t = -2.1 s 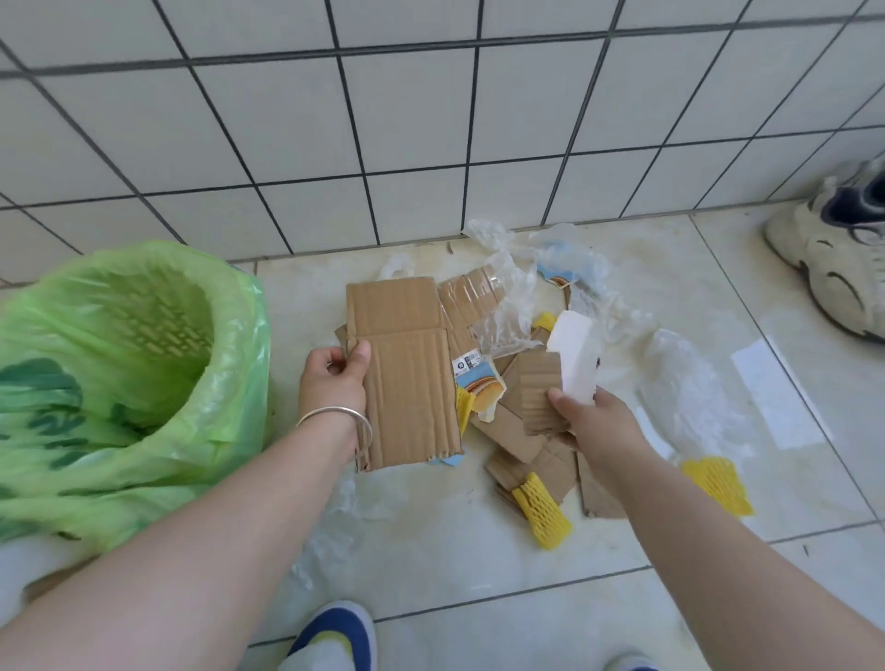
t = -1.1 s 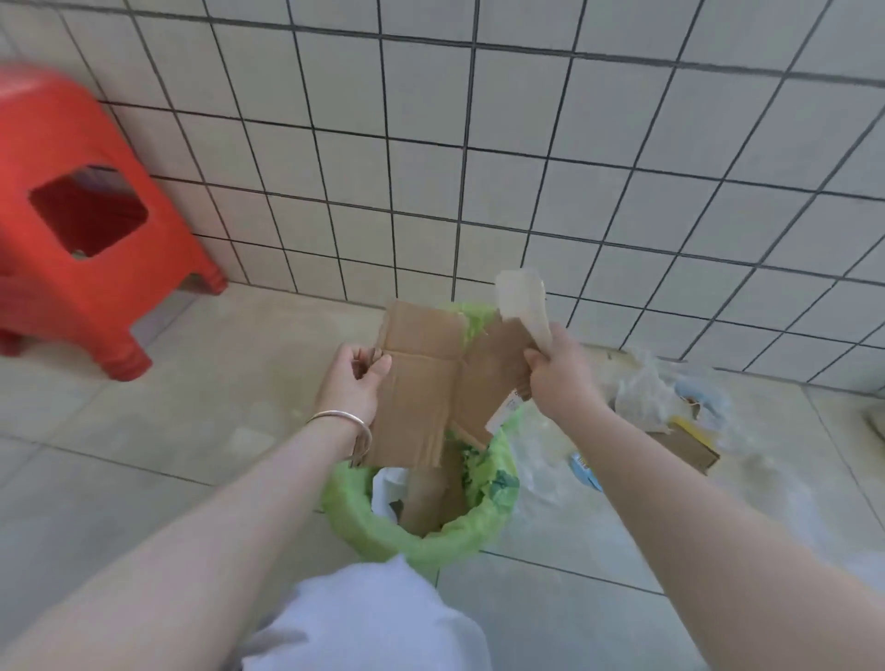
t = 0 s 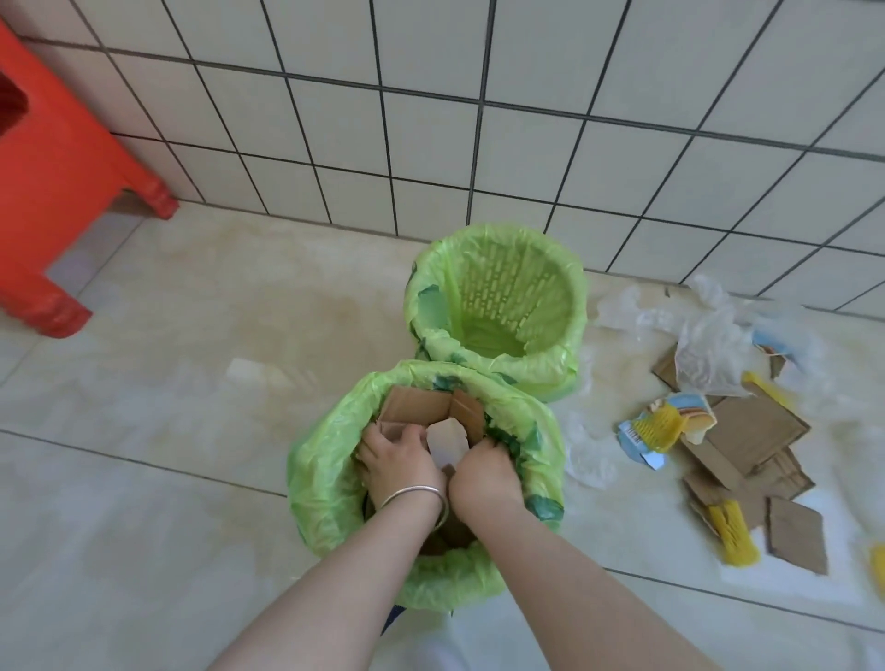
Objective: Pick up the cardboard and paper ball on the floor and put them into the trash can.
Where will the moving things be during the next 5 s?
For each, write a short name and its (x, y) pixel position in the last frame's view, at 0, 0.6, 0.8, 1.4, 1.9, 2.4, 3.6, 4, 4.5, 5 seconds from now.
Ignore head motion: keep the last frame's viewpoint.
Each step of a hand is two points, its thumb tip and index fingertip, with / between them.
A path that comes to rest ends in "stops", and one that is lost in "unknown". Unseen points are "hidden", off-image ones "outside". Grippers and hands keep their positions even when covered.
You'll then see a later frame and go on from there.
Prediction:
blue carton scrap with barcode: (639, 445) (639, 445) (639, 445) (639, 445) (640, 457) (656, 421) (728, 471) (734, 477) (796, 458) outside
carton scrap with burger picture: (693, 415) (693, 415) (693, 415) (693, 415) (692, 409) (729, 413) (858, 519) (817, 532) outside outside
wide folded cardboard: (747, 432) (747, 432) (747, 432) (747, 432) (747, 432) (747, 432) (827, 517) (789, 527) (857, 518) outside
creased cardboard strip: (781, 475) (781, 475) (781, 475) (781, 475) (781, 475) (781, 475) (781, 475) (799, 456) (846, 436) outside
left hand: (426, 442)/(422, 429) (718, 434)/(710, 430) (747, 443)/(744, 437) (646, 409)/(640, 403) (661, 409)/(652, 407) (655, 381)/(666, 385) (733, 447)/(719, 439) (745, 490)/(714, 451) (790, 449)/(782, 448) outside
right hand: (464, 455)/(483, 441) (768, 453)/(730, 433) (849, 484)/(830, 497) (733, 437)/(719, 445) (704, 423)/(706, 423) (743, 427)/(735, 429) (869, 538)/(852, 529) (834, 549)/(826, 546) outside/(875, 517) outside

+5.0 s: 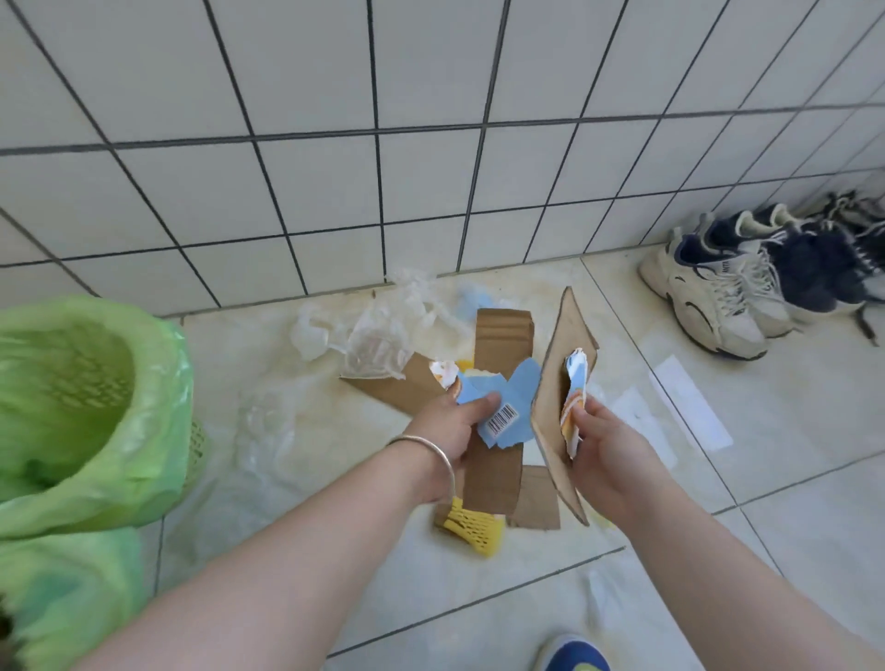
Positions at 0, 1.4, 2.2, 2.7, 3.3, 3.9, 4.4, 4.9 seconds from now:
blue carton scrap with barcode: (498, 404) outside outside outside hidden hidden hidden hidden
carton scrap with burger picture: (574, 398) outside outside outside outside hidden hidden hidden
wide folded cardboard: (559, 404) outside outside outside hidden hidden hidden hidden
creased cardboard strip: (498, 415) outside hidden hidden hidden hidden hidden hidden
long rectangular cardboard: (450, 522) (450, 522) (450, 522) (450, 522) (450, 522) (450, 522) (479, 462) (424, 408)
small square cardboard: (535, 498) (535, 498) (535, 498) (535, 498) (535, 498) (528, 495) (526, 485) (488, 393)
left hand: (498, 402)/(502, 399) outside outside (3, 659)/(57, 608) (406, 495)/(411, 483) (461, 457)/(430, 445) (482, 451)/(474, 463) (421, 382)/(420, 400)
right hand: (566, 409)/(550, 393) outside outside/(35, 663) outside (449, 513)/(449, 520) (534, 488)/(571, 477) (521, 478)/(525, 479) (490, 385)/(486, 384)

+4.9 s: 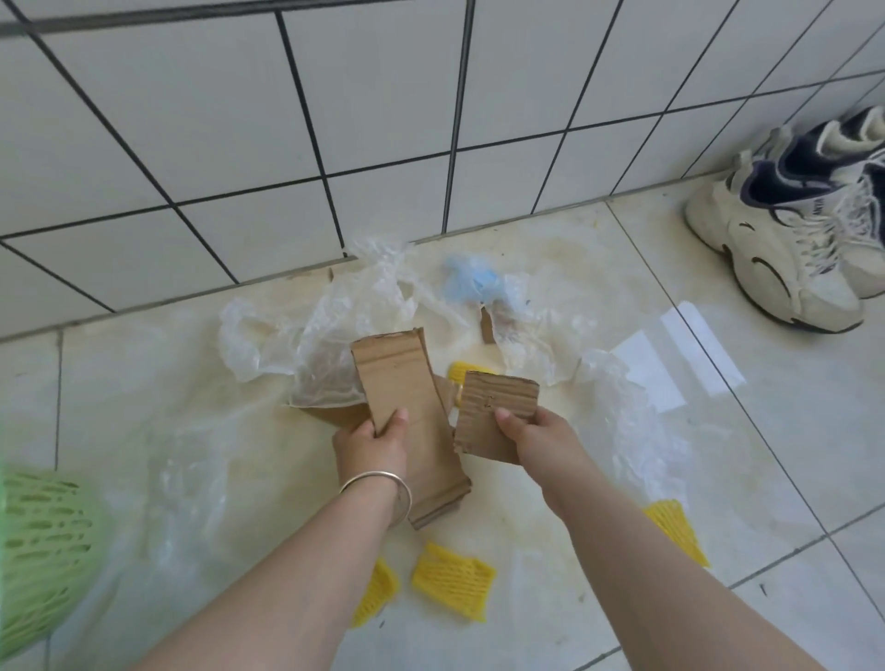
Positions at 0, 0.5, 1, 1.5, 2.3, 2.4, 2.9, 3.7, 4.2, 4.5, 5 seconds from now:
long rectangular cardboard: (411, 422) (410, 407) (384, 386) (380, 396) (387, 419) (381, 423) (357, 442) (357, 437) (343, 426) (298, 509) hidden
small square cardboard: (495, 416) (459, 360) (512, 342) (500, 335) (530, 365) (531, 368) (559, 347) (487, 343) (472, 368) (446, 463) outside
tapered cardboard piece: (346, 411) (346, 411) (426, 420) (433, 425) (445, 430) (445, 430) (438, 437) (432, 440) (427, 438) (432, 584) outside
light blue paper scrap: (476, 279) (476, 279) (476, 279) (476, 279) (483, 320) (478, 324) (486, 331) (486, 331) (435, 347) (400, 483) outside
tiny cardboard scrap: (488, 325) (488, 325) (488, 325) (502, 320) (526, 311) (524, 315) (575, 298) (475, 302) (476, 310) (437, 381) hidden
left hand: (401, 409)/(402, 431) (403, 382)/(394, 390) (373, 364)/(359, 372) (379, 377)/(351, 384) (383, 399)/(364, 417) (379, 403)/(360, 418) (352, 421)/(340, 437) (352, 416)/(341, 427) (334, 414)/(318, 428) (287, 492)/(271, 509) unknown
right hand: (499, 410)/(492, 406) (466, 345)/(460, 341) (517, 327)/(520, 325) (504, 322)/(512, 323) (530, 355)/(525, 348) (531, 358)/(526, 350) (558, 341)/(542, 334) (487, 328)/(493, 331) (465, 359)/(465, 348) (433, 468)/(423, 443) unknown

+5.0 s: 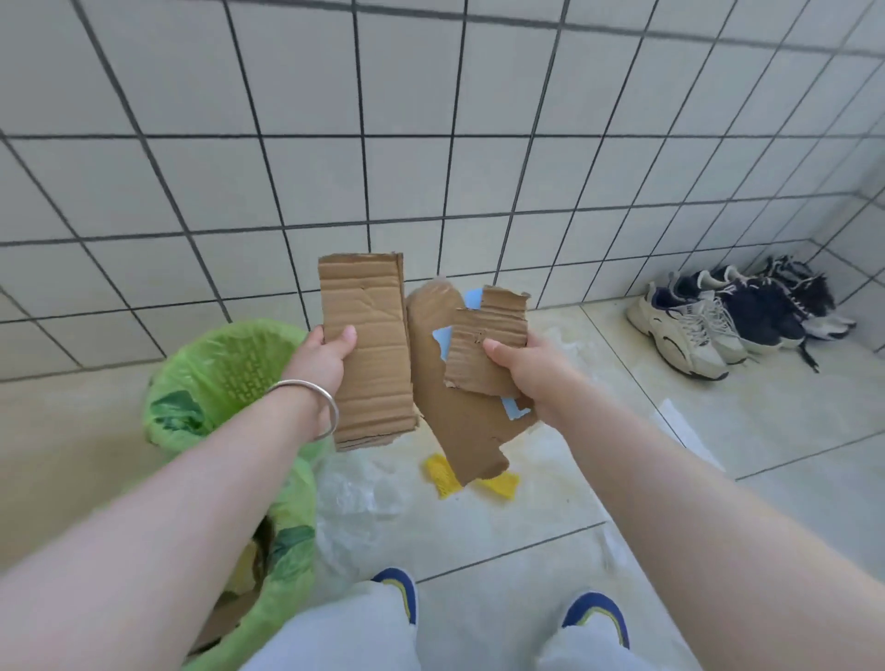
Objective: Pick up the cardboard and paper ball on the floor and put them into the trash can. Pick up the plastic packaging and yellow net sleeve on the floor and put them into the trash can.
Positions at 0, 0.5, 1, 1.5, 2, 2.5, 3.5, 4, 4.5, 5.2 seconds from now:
long rectangular cardboard: (368, 349) (164, 389) (107, 445) (208, 506) (194, 518) (126, 545) hidden hidden hidden hidden
small square cardboard: (485, 351) (338, 355) (156, 464) (233, 534) (227, 548) hidden hidden hidden hidden hidden
tapered cardboard piece: (459, 401) (261, 388) (84, 433) (209, 484) (194, 492) hidden hidden hidden hidden hidden
light blue paper scrap: (454, 332) (296, 312) (154, 431) (236, 511) (223, 528) hidden hidden hidden hidden hidden
tiny cardboard scrap: (505, 300) (378, 317) (167, 435) (236, 512) (228, 530) hidden hidden hidden hidden hidden
small white plastic wrapper: (628, 543) (628, 543) (628, 543) (628, 543) (628, 543) (628, 543) (628, 543) (628, 543) (628, 543) (630, 564)
thin clear plastic wrapper: hidden hidden hidden hidden hidden hidden (744, 631) (744, 631) (744, 631) (664, 599)
left hand: (353, 320)/(334, 313) (107, 379)/(96, 371) (101, 502)/(84, 500) (222, 563)/(162, 544) (213, 575)/(128, 567) (239, 528)/(223, 467) (562, 513)/(565, 506) (604, 529)/(609, 526) (635, 539)/(645, 516) (626, 553)/(622, 554)
right hand: (481, 339)/(482, 333) (330, 353)/(315, 351) (137, 493)/(169, 465) (227, 557)/(255, 525) (219, 568)/(245, 549) (260, 534)/(270, 510) (569, 525)/(561, 526) (611, 535)/(608, 530) (690, 585)/(713, 558) (687, 601)/(684, 602)

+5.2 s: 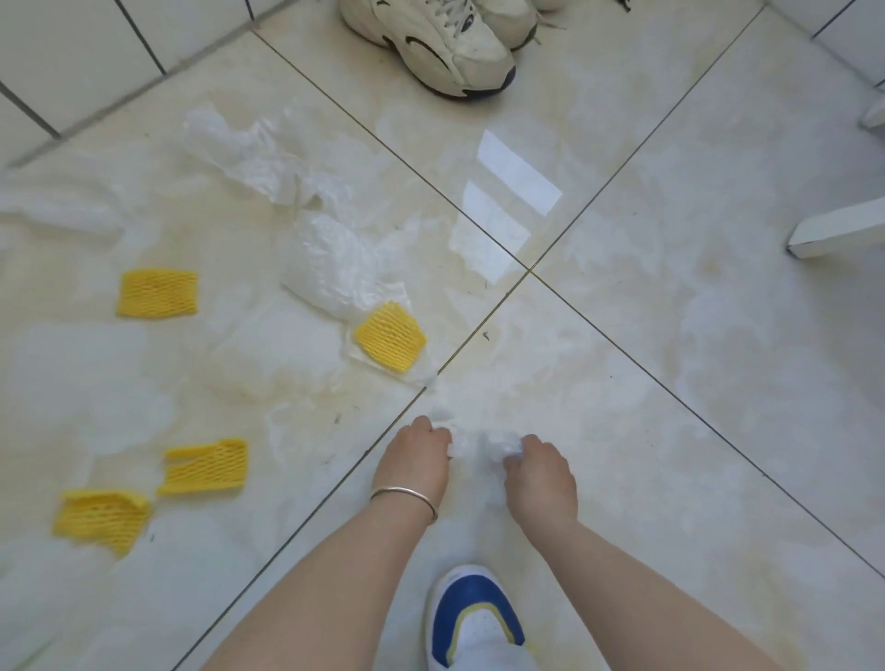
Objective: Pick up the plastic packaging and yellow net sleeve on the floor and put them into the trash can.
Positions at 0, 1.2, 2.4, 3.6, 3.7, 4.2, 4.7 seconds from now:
yellow net sleeve: (390, 336) (367, 296) outside hidden hidden hidden hidden
small white plastic wrapper: (454, 436) (352, 310) outside hidden hidden hidden hidden
thin clear plastic wrapper: (503, 445) (363, 326) outside hidden hidden hidden hidden
crumpled white plastic bag: (339, 267) (339, 248) outside hidden hidden outside outside
left hand: (437, 444)/(438, 437) (344, 285)/(340, 288) outside outside outside outside outside
right hand: (522, 459)/(520, 454) (369, 311)/(374, 261) outside outside outside outside outside

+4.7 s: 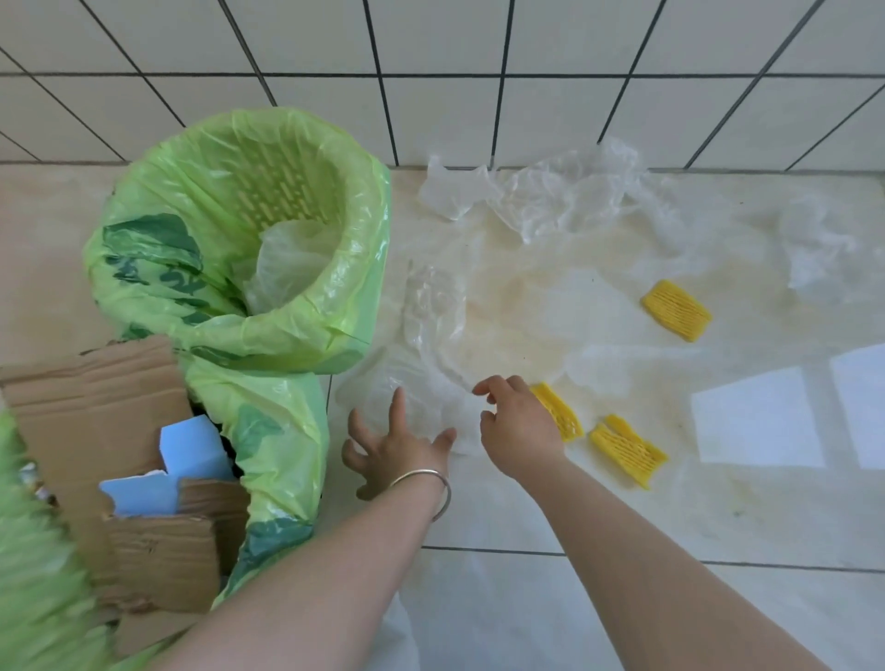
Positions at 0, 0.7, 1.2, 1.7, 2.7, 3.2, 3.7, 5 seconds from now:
yellow net sleeve: (557, 411) (557, 411) (557, 411) (557, 411) (548, 391) (555, 337) (436, 76) hidden
yellow net sleeve: (628, 450) (628, 450) (628, 450) (606, 450) (577, 419) (562, 344) (444, 113) (307, 232)
clear plastic packaging: (422, 367) (430, 350) (456, 357) (496, 441) (551, 421) (542, 342) (339, 73) (295, 281)
left hand: (450, 427)/(400, 388) (407, 419)/(414, 383) (424, 344)/(416, 363) (459, 438)/(482, 380) (537, 425)/(534, 425) (546, 361)/(550, 307) (408, 30)/(467, 78) (284, 214)/(281, 211)
right hand: (489, 406)/(475, 383) (446, 370)/(433, 332) (476, 338)/(475, 331) (615, 424)/(638, 397) (572, 437)/(573, 433) (542, 364)/(546, 317) (432, 175)/(395, 99) (302, 179)/(297, 187)

